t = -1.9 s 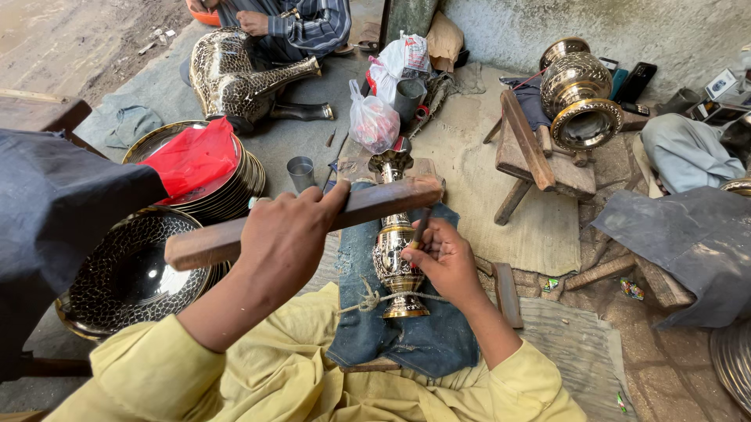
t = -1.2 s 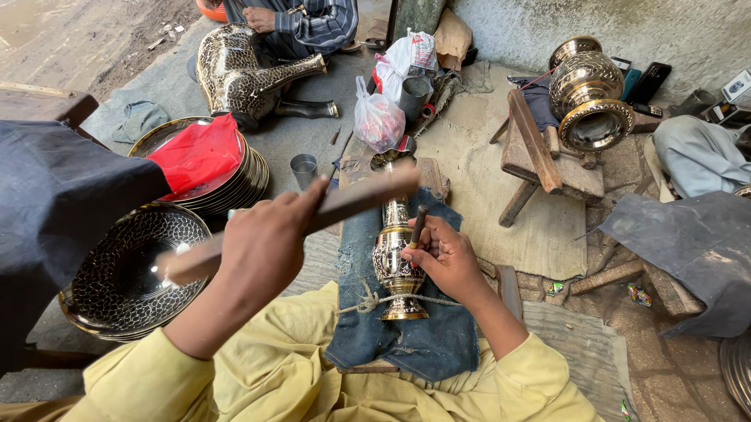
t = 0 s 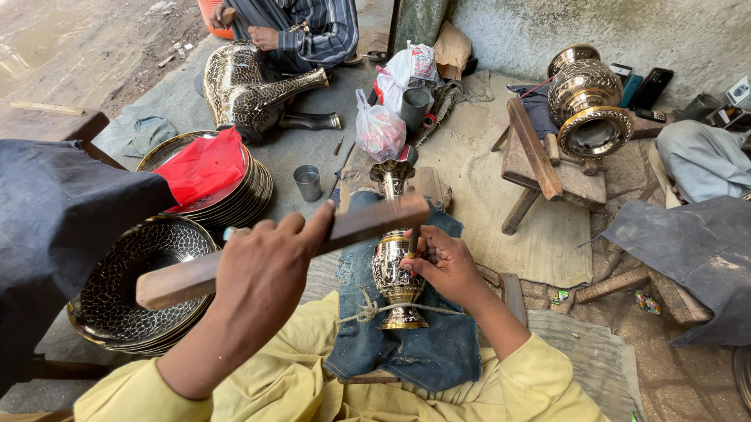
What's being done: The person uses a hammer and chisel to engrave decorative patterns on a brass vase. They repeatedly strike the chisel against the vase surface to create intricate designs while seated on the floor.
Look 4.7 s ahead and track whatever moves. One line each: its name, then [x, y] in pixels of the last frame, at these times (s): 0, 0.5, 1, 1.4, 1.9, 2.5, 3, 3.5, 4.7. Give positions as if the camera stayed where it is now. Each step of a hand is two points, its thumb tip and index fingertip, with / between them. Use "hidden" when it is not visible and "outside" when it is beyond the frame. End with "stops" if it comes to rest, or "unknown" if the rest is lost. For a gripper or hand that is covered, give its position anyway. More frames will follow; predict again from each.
wooden bar mallet: [287, 249] [316, 237] [269, 252] [312, 211] [299, 244] [269, 251] [318, 216] [283, 252] [290, 245]
left hand: [296, 242]/[321, 202] [307, 255]/[330, 201] [305, 243]/[312, 236] [303, 218]/[341, 176] [296, 245]/[318, 204] [282, 244]/[307, 208] [308, 238]/[324, 181] [288, 247]/[311, 201] [291, 243]/[311, 199]
right hand: [404, 264]/[404, 236] [405, 264]/[404, 238] [406, 258]/[414, 232] [402, 258]/[410, 232] [406, 252]/[411, 225] [402, 257]/[397, 227] stops

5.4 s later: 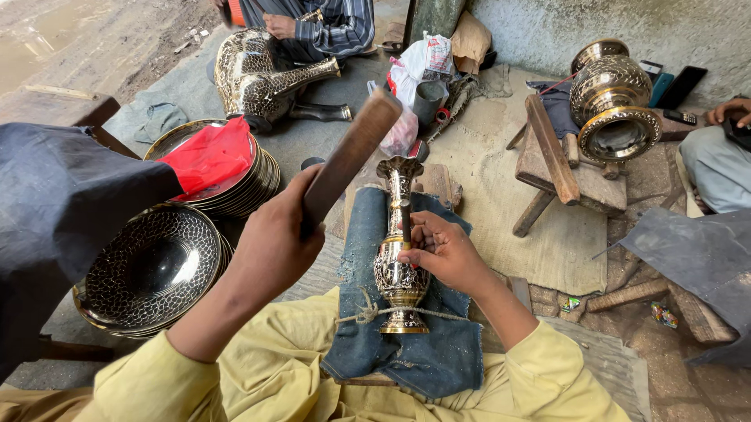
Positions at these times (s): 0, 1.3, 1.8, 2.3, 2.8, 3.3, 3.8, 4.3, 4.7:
wooden bar mallet: [319, 197] [289, 231] [272, 269] [292, 244] [280, 269] [289, 268] [280, 237] [293, 275] [298, 301]
small metal chisel with red tip: [406, 231] [399, 237] [400, 242] [397, 238] [398, 243] [400, 232] [393, 235] [402, 225] [391, 231]
left hand: [317, 222]/[321, 163] [291, 257]/[291, 197] [268, 273]/[289, 220] [294, 274]/[294, 209] [273, 280]/[294, 221] [284, 284]/[297, 225] [281, 254]/[299, 199] [288, 295]/[292, 238] [320, 322]/[306, 287]
right hand: [403, 255]/[402, 223] [402, 262]/[391, 232] [402, 262]/[390, 223] [400, 267]/[389, 241] [400, 266]/[387, 243] [403, 258]/[391, 232] [397, 260]/[386, 233] [400, 253]/[389, 224] [397, 262]/[380, 231]

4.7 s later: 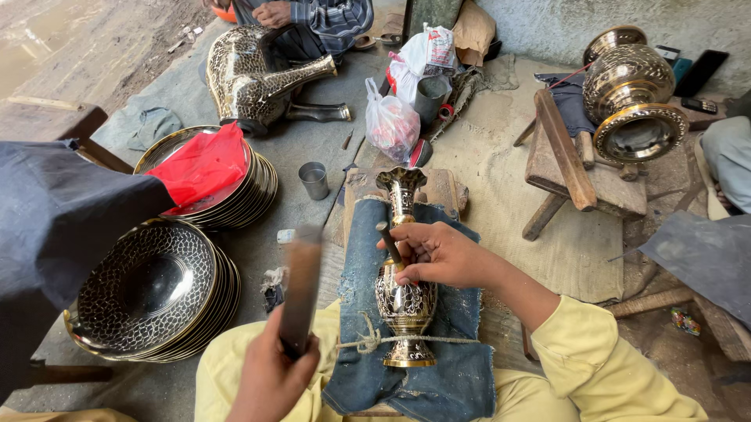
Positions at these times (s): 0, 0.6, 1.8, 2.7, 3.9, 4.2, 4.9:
wooden bar mallet: [296, 322] [252, 283] [268, 301] [267, 301] [305, 339] [273, 321] [252, 299]
small metal chisel with red tip: [392, 249] [386, 259] [388, 263] [387, 260] [373, 256] stops
left hand: [319, 345]/[305, 306] [271, 308]/[245, 254] [264, 323]/[268, 259] [279, 313]/[265, 251] [300, 376]/[297, 311] [270, 343]/[270, 284] [276, 311]/[245, 257]
right hand: [399, 282]/[381, 248] [394, 289]/[381, 264] [399, 288]/[382, 267] [397, 285]/[378, 267] [389, 282]/[359, 254] [388, 284]/[362, 256] [391, 284]/[363, 261]

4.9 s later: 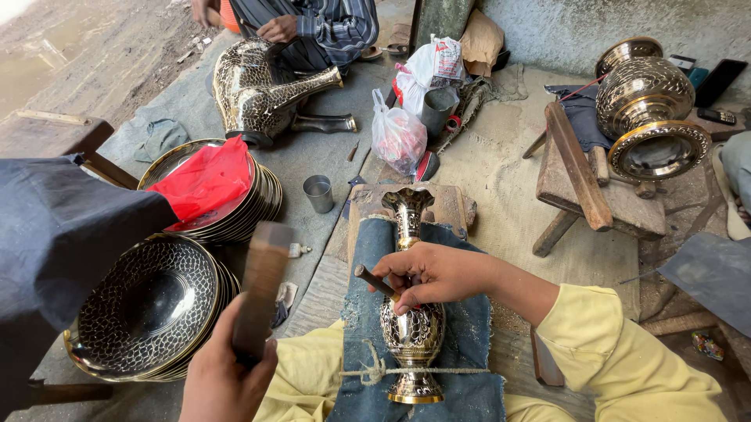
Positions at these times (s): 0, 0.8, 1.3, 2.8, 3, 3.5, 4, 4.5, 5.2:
wooden bar mallet: [252, 328] [244, 336] [277, 346] [281, 345] [274, 339] [334, 255] [342, 217] [380, 230] [324, 229]
small metal chisel with red tip: [380, 286] [378, 290] [377, 291] [388, 287] [465, 250] [464, 289] [466, 290] [473, 286] [465, 288]
left hand: [278, 340]/[246, 283] [275, 347]/[247, 307] [283, 371]/[274, 305] [281, 374]/[272, 310] [311, 364]/[291, 321] [325, 262]/[370, 216] [399, 240]/[417, 211] [387, 245]/[416, 208] [373, 246]/[401, 210]
right hand: [398, 312]/[368, 287] [398, 315]/[378, 296] [399, 314]/[374, 299] [399, 310]/[382, 290] [442, 275]/[463, 231] [433, 297]/[469, 274] stops

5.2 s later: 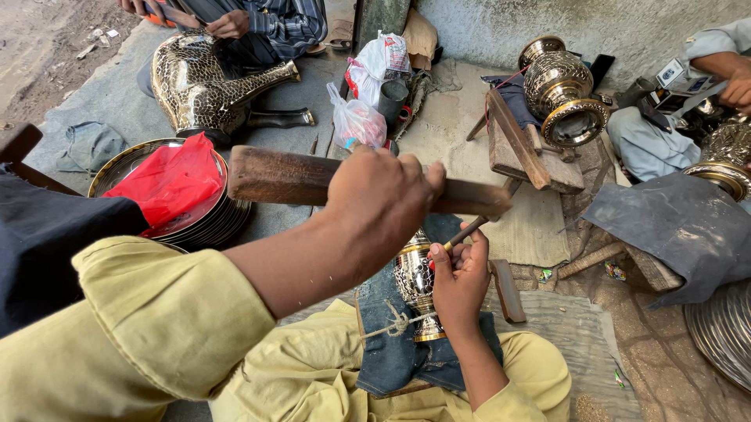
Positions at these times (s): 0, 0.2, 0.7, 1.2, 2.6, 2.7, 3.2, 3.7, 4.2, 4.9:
wooden bar mallet: [370, 188] [365, 188] [398, 188] [309, 187] [373, 180] [335, 193] [371, 182] [333, 198] [350, 187] [306, 181]
small metal chisel with red tip: [459, 237] [459, 236] [460, 238] [455, 235] [443, 225] [443, 224] [440, 225] [440, 224] [445, 229] [475, 226]
left hand: [415, 195]/[434, 165] [412, 196]/[425, 172] [401, 204]/[436, 155] [367, 190]/[381, 150] [368, 188]/[384, 163] [369, 189]/[386, 166] [363, 189]/[380, 166] [364, 190]/[384, 162] [359, 190]/[392, 146] [320, 181]/[335, 157]
right hand: [434, 245]/[460, 225] [434, 245]/[460, 224] [432, 247]/[456, 232] [429, 247]/[448, 229] [424, 240]/[442, 213] [424, 240]/[442, 214] [423, 240]/[439, 213] [421, 240]/[440, 211] [424, 242]/[443, 219] [451, 238]/[472, 216]

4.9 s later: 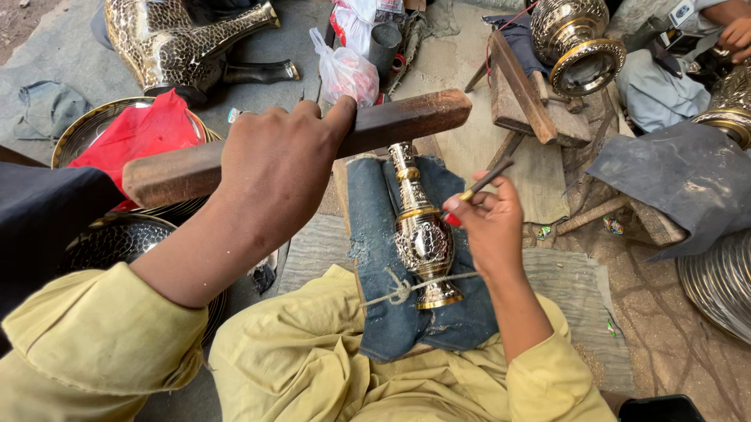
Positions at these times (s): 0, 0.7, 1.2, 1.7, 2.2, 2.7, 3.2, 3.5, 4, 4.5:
wooden bar mallet: [299, 145] [407, 82] [348, 101] [385, 114] [358, 113] [419, 104] [380, 172] [373, 218] [359, 219] [332, 199]
small metal chisel with red tip: [478, 188] [462, 189] [461, 183] [459, 184] [456, 183] [457, 184] [467, 179] [451, 176] [454, 205] [443, 208]
left hand: [315, 144]/[330, 117] [389, 107]/[427, 45] [404, 108]/[416, 102] [403, 123]/[411, 120] [405, 121]/[408, 119] [432, 107]/[438, 95] [375, 192]/[386, 156] [403, 232]/[385, 206] [394, 245]/[371, 213] [318, 218]/[343, 162]
right hand: [453, 200]/[474, 176] [438, 206]/[457, 180] [438, 200]/[455, 173] [437, 201]/[451, 174] [436, 202]/[448, 174] [432, 201]/[451, 177] [445, 183]/[465, 168] [432, 178]/[450, 166] [436, 225]/[442, 193] [432, 229]/[435, 196]

